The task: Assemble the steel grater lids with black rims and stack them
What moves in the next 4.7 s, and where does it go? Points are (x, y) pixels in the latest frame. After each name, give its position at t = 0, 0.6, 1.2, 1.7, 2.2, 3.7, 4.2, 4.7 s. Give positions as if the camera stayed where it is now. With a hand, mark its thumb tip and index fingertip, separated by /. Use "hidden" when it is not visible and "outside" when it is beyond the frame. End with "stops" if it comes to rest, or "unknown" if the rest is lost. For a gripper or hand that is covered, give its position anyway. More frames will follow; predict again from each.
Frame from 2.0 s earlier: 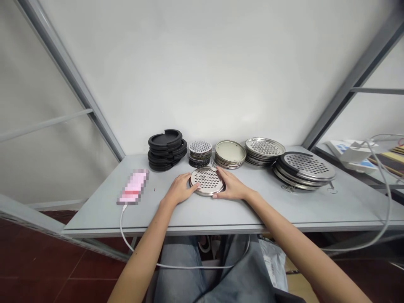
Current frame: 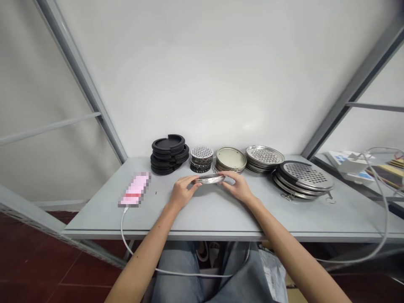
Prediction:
left hand: (200, 183)/(200, 178) (198, 182)/(198, 178) (207, 184)/(205, 165) (206, 182)/(208, 173) (206, 187)/(205, 171) (209, 189)/(208, 175) (202, 182)/(205, 173) (201, 182)/(202, 174)
right hand: (220, 182)/(218, 174) (219, 182)/(219, 173) (223, 180)/(221, 177) (218, 182)/(219, 172) (221, 179)/(223, 174) (224, 178)/(222, 173) (219, 181)/(223, 164) (219, 180)/(219, 176)

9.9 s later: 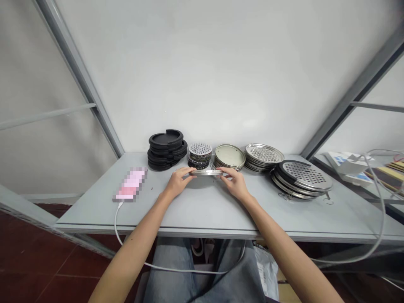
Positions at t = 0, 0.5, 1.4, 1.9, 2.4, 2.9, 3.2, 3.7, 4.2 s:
perforated round steel grater lid: (206, 172) (207, 173) (208, 172) (223, 159) (209, 169) (202, 163) (207, 168) (206, 172) (202, 164)
left hand: (195, 176)/(197, 170) (196, 177)/(197, 171) (190, 169)/(194, 167) (187, 167)/(190, 164) (194, 174)/(194, 162) (189, 169)/(190, 163) (191, 173)/(195, 167) (194, 176)/(196, 170) (187, 168)/(190, 162)
right hand: (219, 175)/(216, 169) (220, 176)/(218, 169) (222, 173)/(221, 167) (236, 164)/(234, 159) (222, 173)/(223, 166) (229, 167)/(229, 161) (220, 175)/(221, 163) (222, 172)/(220, 167) (231, 167)/(228, 161)

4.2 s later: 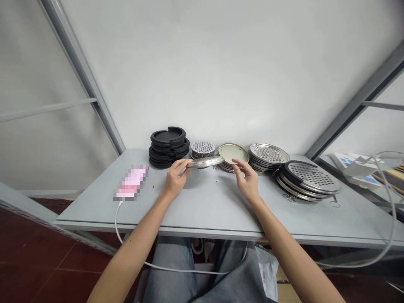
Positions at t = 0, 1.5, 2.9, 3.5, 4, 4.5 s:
perforated round steel grater lid: (205, 162) (218, 183) (217, 184) (218, 184) (217, 185) (220, 187)
round black rim cover: (168, 136) (168, 136) (195, 141) (194, 180) (189, 181) (184, 181)
left hand: (190, 167)/(192, 160) (203, 180)/(205, 179) (193, 152)/(194, 147) (185, 195)/(191, 189) (183, 187)/(186, 177) (170, 190)/(180, 187)
right hand: (235, 166)/(232, 161) (222, 177)/(220, 175) (222, 177)/(219, 175) (222, 178)/(219, 170) (217, 186)/(212, 179) (223, 177)/(220, 177)

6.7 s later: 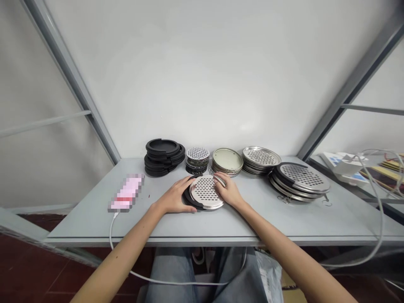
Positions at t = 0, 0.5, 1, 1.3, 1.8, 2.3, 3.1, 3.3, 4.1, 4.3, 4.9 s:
perforated round steel grater lid: (207, 191) (204, 188) (201, 189) (201, 189) (200, 189) (199, 189) (200, 189) (200, 189) (200, 188) (199, 189) (198, 180)
round black rim cover: (198, 194) (201, 192) (198, 193) (198, 192) (197, 191) (196, 191) (197, 192) (196, 192) (196, 192) (195, 192) (193, 183)
left hand: (196, 214)/(195, 178) (194, 209)/(194, 177) (195, 210)/(192, 175) (193, 205)/(188, 174) (192, 203)/(188, 176) (193, 204)/(188, 176) (192, 204)/(187, 177) (192, 204)/(187, 176) (194, 209)/(189, 175) (195, 209)/(198, 184) (189, 189)/(193, 177)
right hand: (214, 180)/(211, 176) (212, 205)/(208, 181) (207, 206)/(203, 181) (210, 206)/(208, 176) (209, 205)/(206, 180) (207, 205)/(205, 180) (211, 203)/(207, 179) (210, 203)/(207, 179) (209, 201)/(207, 178) (208, 201)/(206, 178) (210, 189)/(209, 179)

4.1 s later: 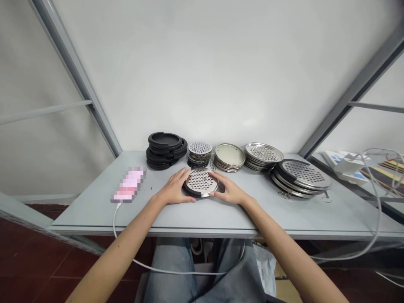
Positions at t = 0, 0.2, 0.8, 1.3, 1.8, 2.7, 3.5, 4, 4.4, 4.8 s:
perforated round steel grater lid: (202, 182) (201, 182) (200, 174) (200, 175) (199, 180) (198, 180) (204, 179) stops
round black rim cover: (198, 185) (197, 185) (196, 177) (195, 178) (195, 183) (195, 183) (202, 182) stops
left hand: (196, 202)/(192, 169) (197, 201)/(200, 177) (192, 182)/(195, 171) (193, 187)/(196, 171) (194, 198)/(198, 179) (194, 192)/(191, 170) (205, 177)/(202, 164) (203, 184)/(201, 169) (203, 184)/(202, 170) (204, 189)/(201, 170)
right hand: (211, 194)/(209, 172) (210, 195)/(208, 172) (212, 183)/(212, 173) (220, 176)/(217, 176) (222, 183)/(216, 174) unknown

